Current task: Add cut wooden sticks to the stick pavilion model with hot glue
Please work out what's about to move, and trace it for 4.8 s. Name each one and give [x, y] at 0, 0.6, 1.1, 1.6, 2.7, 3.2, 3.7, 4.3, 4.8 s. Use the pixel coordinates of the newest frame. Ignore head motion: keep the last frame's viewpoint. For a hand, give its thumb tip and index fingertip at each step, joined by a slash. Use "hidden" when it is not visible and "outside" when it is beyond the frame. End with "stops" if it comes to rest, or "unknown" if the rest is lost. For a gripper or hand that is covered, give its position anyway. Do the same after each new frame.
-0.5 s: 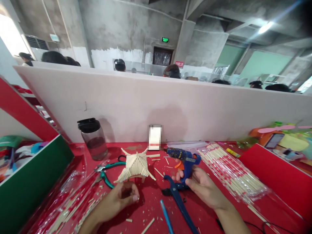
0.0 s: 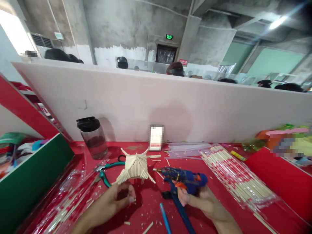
blue hot glue gun: [185, 177] [182, 175] [180, 182] [175, 203] [173, 199] [176, 202] [175, 198] [175, 199] [178, 197]
short cut wooden piece: [134, 199] [126, 192] [128, 195] hidden [136, 206] stops
left hand: [137, 196]/[133, 202] [127, 190]/[126, 195] [129, 192]/[126, 198] unknown
right hand: [184, 197]/[180, 194] [177, 182]/[168, 182] [175, 187]/[175, 192] [173, 209]/[173, 214] [170, 203]/[174, 210] [173, 207]/[173, 207] [172, 202]/[175, 208] [173, 206]/[173, 206] [174, 201]/[176, 206]

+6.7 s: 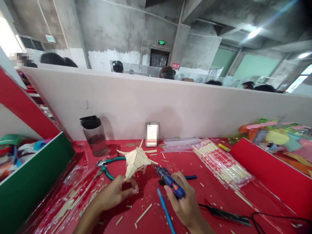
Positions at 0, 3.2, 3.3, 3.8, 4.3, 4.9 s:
blue hot glue gun: [170, 182] hidden [178, 155] [175, 158] [178, 158] [178, 158]
short cut wooden piece: [136, 190] [142, 209] [145, 203] [154, 190] [147, 174] [146, 170]
left hand: [138, 189]/[137, 194] [146, 208]/[143, 210] [149, 201]/[146, 204] [155, 187]/[152, 191] [149, 174]/[147, 177] [147, 171]/[148, 173]

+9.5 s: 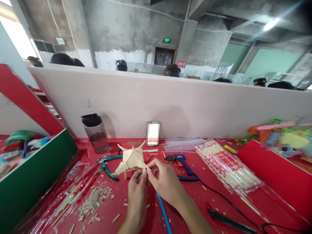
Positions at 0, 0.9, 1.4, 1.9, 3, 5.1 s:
left hand: [148, 170]/[147, 171] [150, 174]/[151, 176] [160, 185]/[162, 183] [160, 193]/[163, 187] [138, 197]/[137, 205] unknown
right hand: [150, 170]/[149, 171] [151, 173]/[147, 164] [149, 170]/[145, 167] [148, 170]/[145, 167] [153, 169]/[149, 167] [144, 199]/[139, 196]

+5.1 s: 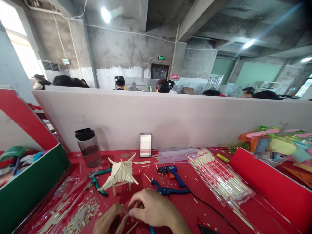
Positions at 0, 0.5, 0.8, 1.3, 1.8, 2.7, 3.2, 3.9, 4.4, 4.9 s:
long wooden stick: [133, 227] [133, 227] [133, 227] [133, 227] [133, 227] [133, 227] [125, 228] [127, 216] stops
right hand: [131, 215]/[126, 212] [124, 217]/[125, 214] [123, 212]/[125, 211] [126, 221]/[122, 221] [128, 219]/[127, 224] [141, 226]/[140, 228] [136, 222]/[132, 223] [132, 188]/[134, 186] [131, 188]/[133, 189] [133, 185]/[136, 186]

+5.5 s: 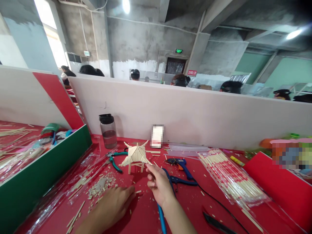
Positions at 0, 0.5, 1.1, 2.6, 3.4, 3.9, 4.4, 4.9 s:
dark blue cutting pliers: [173, 181] [173, 181] [173, 181] [173, 181] [173, 181] [172, 185] [179, 193] [176, 191]
long wooden stick: [138, 192] [138, 192] [138, 192] [145, 172] [143, 169] [147, 175] [149, 177] [153, 179]
left hand: [132, 195]/[131, 201] [130, 195]/[132, 200] [132, 194]/[131, 199] [146, 176]/[142, 189] [145, 171]/[146, 178] [148, 178]/[149, 184] [152, 179]/[152, 185] [155, 180]/[155, 188]
right hand: [147, 165]/[148, 167] [147, 165]/[148, 168] [146, 165]/[146, 167] [156, 172]/[158, 177] [162, 167]/[160, 165] [167, 199]/[170, 170] [172, 193]/[168, 181] [171, 195]/[164, 185]

